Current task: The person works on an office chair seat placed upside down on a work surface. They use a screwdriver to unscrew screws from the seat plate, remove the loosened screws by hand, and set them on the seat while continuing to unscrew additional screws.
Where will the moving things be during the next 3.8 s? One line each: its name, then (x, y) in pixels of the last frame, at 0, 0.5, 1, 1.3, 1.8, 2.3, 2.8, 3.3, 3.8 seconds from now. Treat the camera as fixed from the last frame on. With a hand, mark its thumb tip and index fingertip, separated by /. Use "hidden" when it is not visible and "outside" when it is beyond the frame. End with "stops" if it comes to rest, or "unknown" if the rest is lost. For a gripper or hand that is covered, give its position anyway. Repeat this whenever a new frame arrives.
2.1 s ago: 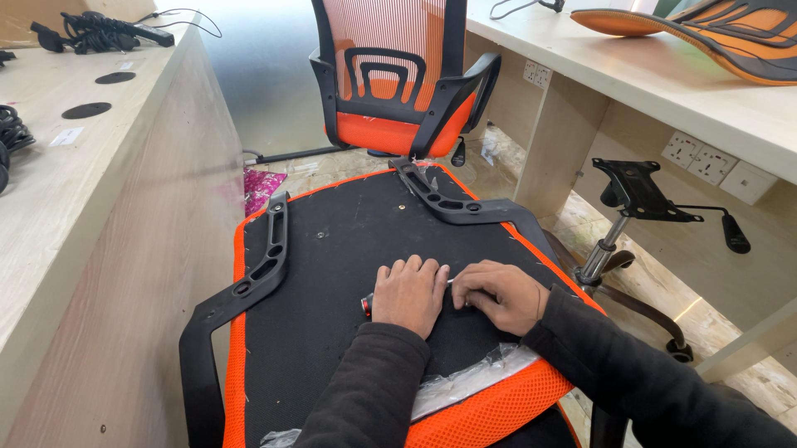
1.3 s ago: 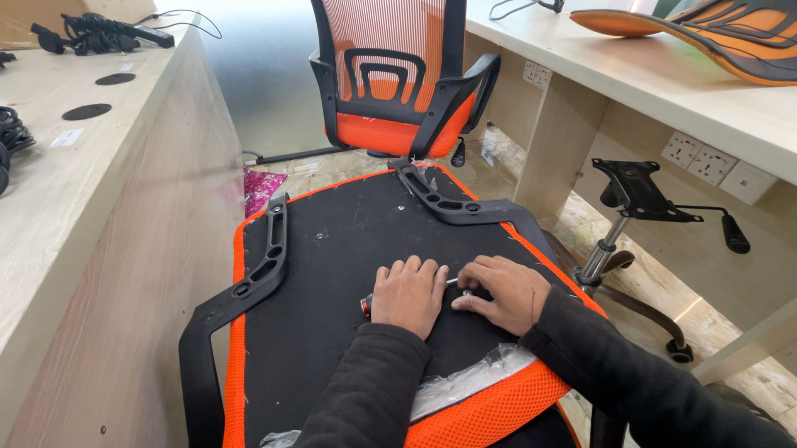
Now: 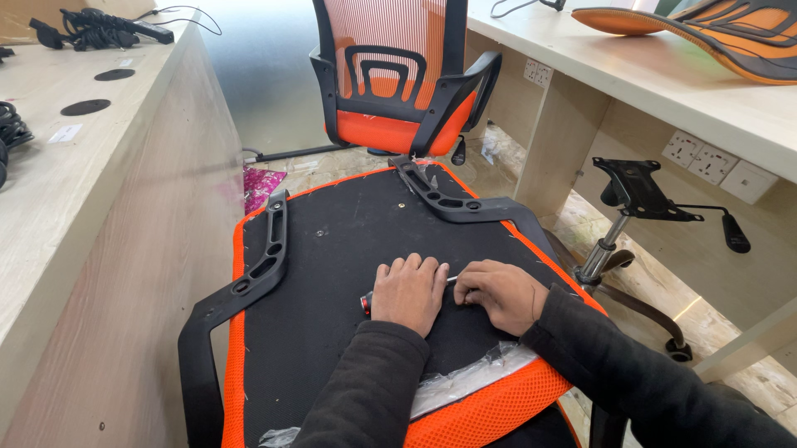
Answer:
right hand: (465, 302)/(458, 300) (463, 304)/(457, 285) (468, 299)/(466, 292) (478, 300)/(459, 299) (477, 297)/(461, 298) (480, 297)/(461, 296) (476, 300)/(462, 297) (480, 302)/(459, 299) (461, 296)/(465, 286)

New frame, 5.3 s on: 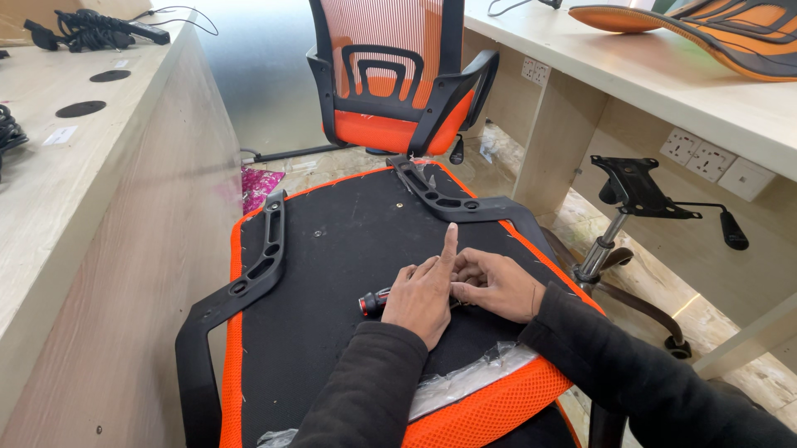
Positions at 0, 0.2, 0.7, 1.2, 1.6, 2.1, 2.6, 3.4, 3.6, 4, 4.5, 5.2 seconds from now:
small metal screw: hidden hidden hidden (460, 272) (470, 281) (467, 288) stops
left hand: (445, 292)/(449, 226) (443, 294)/(446, 228) (473, 302)/(452, 235) (445, 298)/(450, 275) (452, 292)/(435, 279) (445, 288)/(433, 280) (448, 283)/(434, 282) (447, 282)/(432, 282) stops
right hand: (452, 289)/(449, 277) (453, 288)/(449, 275) (471, 262)/(465, 253) (458, 279)/(451, 275) (471, 291)/(469, 284) (465, 307)/(467, 298) (473, 291)/(469, 289) (460, 303)/(472, 292) (456, 303)/(474, 290) (461, 302)/(467, 294) (460, 314)/(468, 291) (458, 310)/(474, 293)

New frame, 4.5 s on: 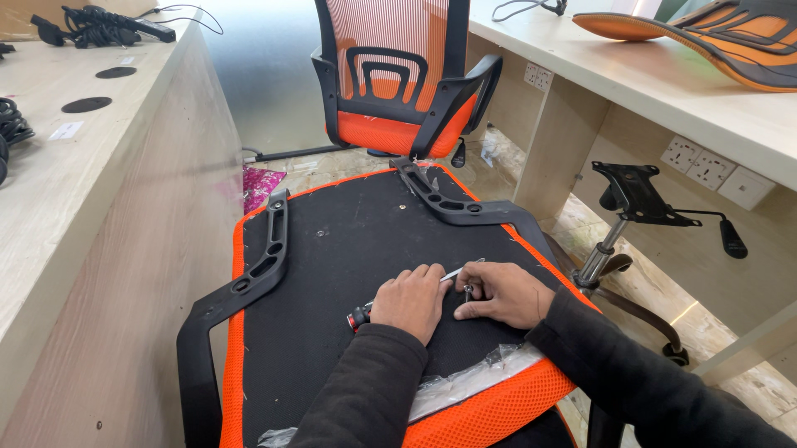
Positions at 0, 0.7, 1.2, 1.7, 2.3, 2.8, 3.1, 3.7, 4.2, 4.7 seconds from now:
red and black screwdriver: (392, 300) (393, 298) (379, 293) (378, 296) (373, 288) (377, 291) (365, 289) (391, 254) (485, 206) (479, 213)
left hand: (447, 283)/(434, 283) (447, 279)/(433, 279) (420, 267)/(409, 272) (423, 271)/(410, 273) (410, 261)/(401, 268) (421, 269)/(412, 264) (422, 273)/(421, 259) (441, 268)/(448, 249) (457, 290)/(457, 286) (457, 285)/(460, 277)
right hand: (460, 316)/(469, 293) (459, 312)/(474, 295) (460, 310)/(466, 301) (463, 314)/(460, 297) (462, 315)/(463, 305) (461, 320)/(458, 287) (460, 297)/(474, 278) (480, 281)/(455, 234) (478, 253)/(472, 257) (470, 258)/(466, 262)

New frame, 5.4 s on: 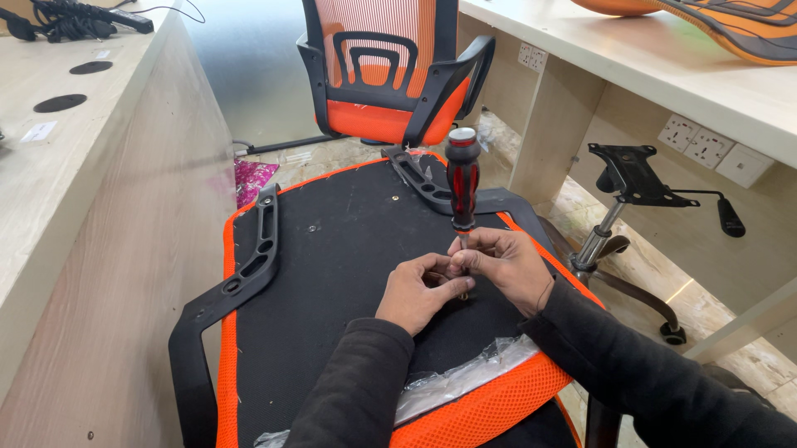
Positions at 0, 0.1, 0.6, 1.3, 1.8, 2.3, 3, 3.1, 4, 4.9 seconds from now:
red and black screwdriver: (463, 210) (459, 210) (464, 212) (464, 209) (466, 213) (447, 210) (455, 206) (466, 206) (458, 213) (454, 214)

